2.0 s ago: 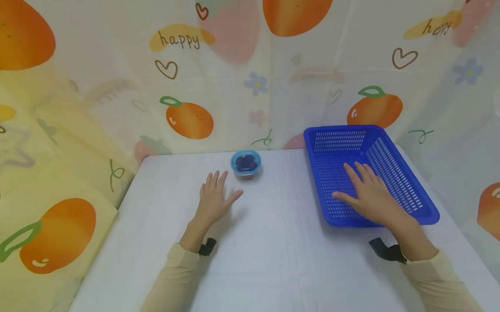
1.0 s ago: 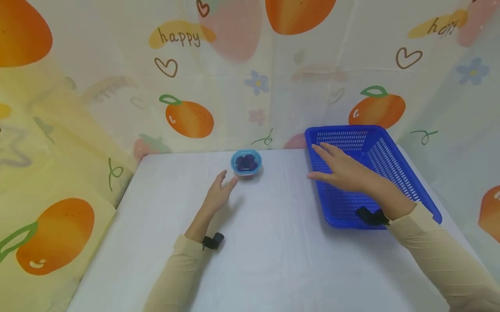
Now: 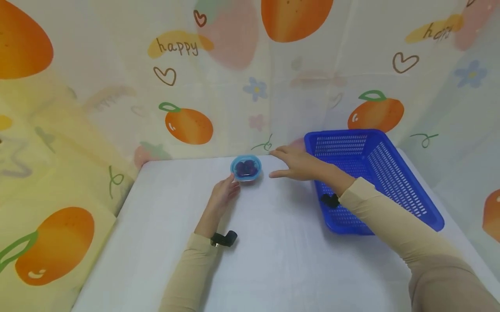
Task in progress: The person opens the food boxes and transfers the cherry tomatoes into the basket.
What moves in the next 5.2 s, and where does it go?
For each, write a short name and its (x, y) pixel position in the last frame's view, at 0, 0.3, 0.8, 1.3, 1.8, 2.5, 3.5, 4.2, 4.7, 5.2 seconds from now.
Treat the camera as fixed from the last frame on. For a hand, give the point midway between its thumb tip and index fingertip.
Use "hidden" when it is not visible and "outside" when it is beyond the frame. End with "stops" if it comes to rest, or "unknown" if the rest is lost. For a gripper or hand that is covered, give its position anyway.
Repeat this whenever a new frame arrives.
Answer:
left hand: (229, 177) (231, 178) (238, 179) stops
right hand: (265, 164) (257, 167) (246, 175) (248, 179) (248, 179) (248, 178) (246, 177) (244, 173) (247, 171) (251, 162)

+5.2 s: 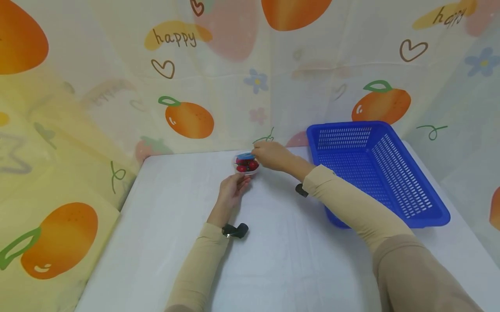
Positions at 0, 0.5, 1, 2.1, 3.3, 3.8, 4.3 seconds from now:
blue plastic lid: (248, 157) (260, 154) (273, 160) (278, 173) (279, 172) (281, 176) (280, 177)
right hand: (252, 157) (261, 153) (269, 154) (272, 163) (272, 158) stops

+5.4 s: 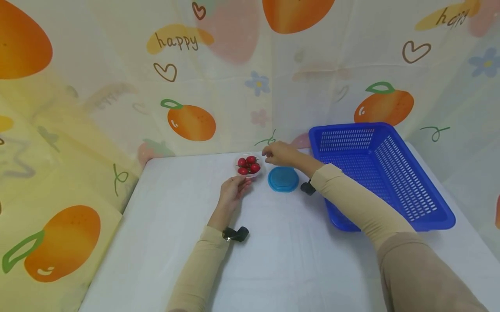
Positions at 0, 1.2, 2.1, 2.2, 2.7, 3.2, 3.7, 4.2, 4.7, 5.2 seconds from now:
red cherry tomato: (255, 167) hidden (251, 161) (253, 157) (281, 129) (316, 128) (330, 144) (328, 153) stops
right hand: (259, 159) (248, 169) (249, 163) (250, 160) (275, 131) (310, 128) (323, 149) (322, 156) (317, 138) (292, 131)

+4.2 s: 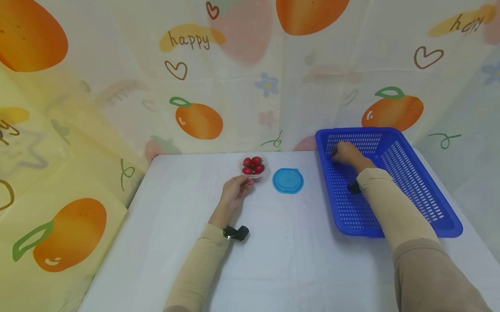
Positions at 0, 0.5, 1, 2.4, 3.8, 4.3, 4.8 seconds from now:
red cherry tomato: (247, 171) (247, 171) (247, 171) (247, 170) (258, 153) (291, 138) (330, 145)
right hand: (328, 158) (324, 140) (299, 132) (241, 168) (252, 156) (285, 140) (323, 146)

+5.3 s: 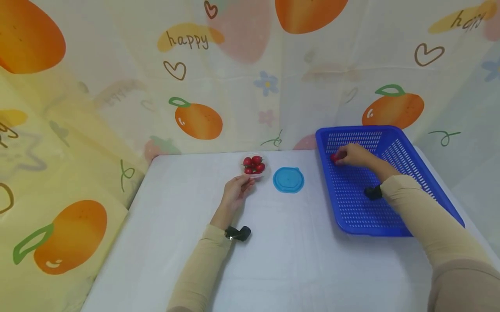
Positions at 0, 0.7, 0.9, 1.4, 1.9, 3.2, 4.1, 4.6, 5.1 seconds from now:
red cherry tomato: (338, 158) (338, 175) stops
red cherry tomato: (257, 160) (257, 160) (257, 160) (257, 160) (257, 160) hidden hidden (260, 151) (300, 125)
right hand: (330, 162) (330, 166) (332, 158) (316, 144) (285, 145) (249, 164) (249, 165) (255, 153) (293, 128)

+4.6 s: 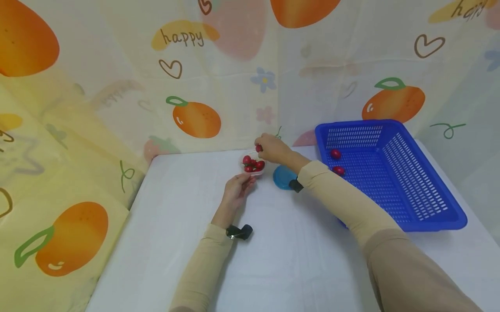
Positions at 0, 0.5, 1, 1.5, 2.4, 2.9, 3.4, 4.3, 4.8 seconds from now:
red cherry tomato: (259, 148) (298, 121) (335, 133) (347, 157) (351, 164) stops
right hand: (254, 150) (292, 124) (328, 134) (340, 160) (343, 161) (336, 142) (307, 132) (256, 154) (243, 163)

